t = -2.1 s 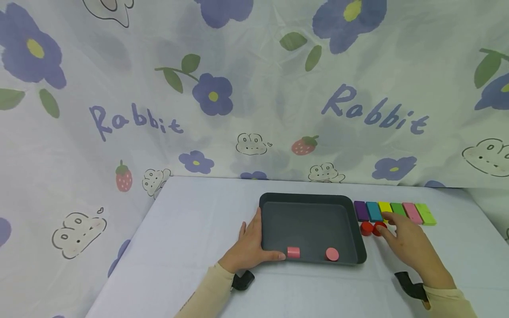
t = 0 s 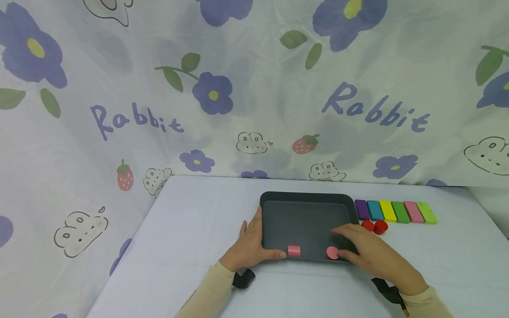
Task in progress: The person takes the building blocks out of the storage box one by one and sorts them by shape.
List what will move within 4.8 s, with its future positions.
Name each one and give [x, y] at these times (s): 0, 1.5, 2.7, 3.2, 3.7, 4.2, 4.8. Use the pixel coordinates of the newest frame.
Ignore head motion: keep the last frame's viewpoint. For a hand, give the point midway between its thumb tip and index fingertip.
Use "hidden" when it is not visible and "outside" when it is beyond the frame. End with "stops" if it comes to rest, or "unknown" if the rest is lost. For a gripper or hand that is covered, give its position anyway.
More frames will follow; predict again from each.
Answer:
pink cylinder block: [332, 253] [331, 251] [330, 247] [335, 243] [342, 239] [350, 236] [363, 231]
right hand: [327, 246] [321, 252] [321, 251] [327, 247] [334, 243] [343, 241] [355, 235]

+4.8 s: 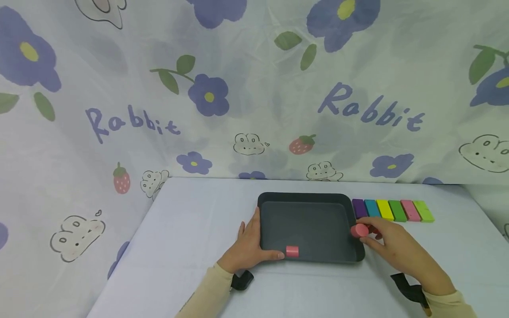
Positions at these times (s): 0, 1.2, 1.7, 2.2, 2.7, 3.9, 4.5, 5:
pink cylinder block: [360, 231] [381, 220] [388, 218] [393, 218] [394, 221] [392, 226] stops
right hand: [352, 234] [374, 225] [381, 223] [385, 223] [386, 224] [387, 229] [387, 228] [384, 225]

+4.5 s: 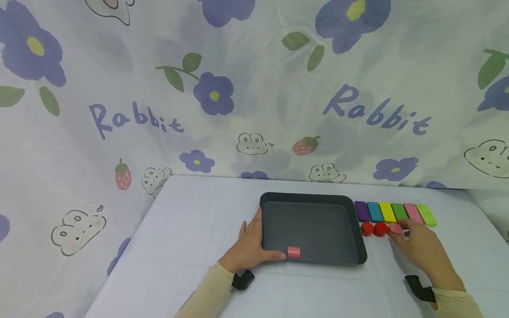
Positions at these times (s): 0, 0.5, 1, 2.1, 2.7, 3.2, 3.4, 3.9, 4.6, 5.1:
right hand: [389, 232] [387, 228] [379, 228] [337, 228] [319, 231] [304, 235] [298, 237] [289, 240] [283, 244] [285, 247]

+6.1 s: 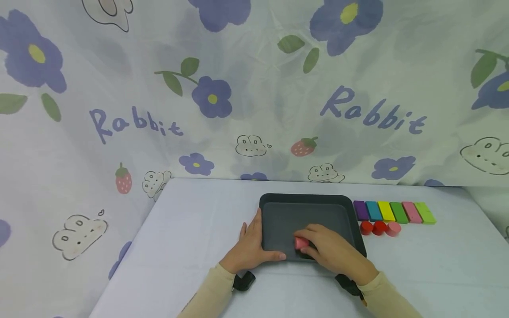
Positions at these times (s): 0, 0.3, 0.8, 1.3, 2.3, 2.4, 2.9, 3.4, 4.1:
pink cylinder block: [301, 243] [308, 242] [318, 240] [328, 239] [345, 235] [348, 234] [360, 226] [375, 223] [388, 223]
right hand: [289, 246] [296, 245] [308, 244] [318, 243] [338, 239] [340, 238] [352, 230] [369, 226] [381, 226]

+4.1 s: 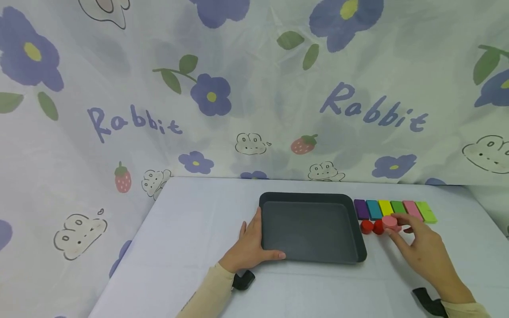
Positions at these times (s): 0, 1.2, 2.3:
pink cylinder block: [390, 223] [410, 222] hidden
right hand: [383, 226] [406, 223] unknown

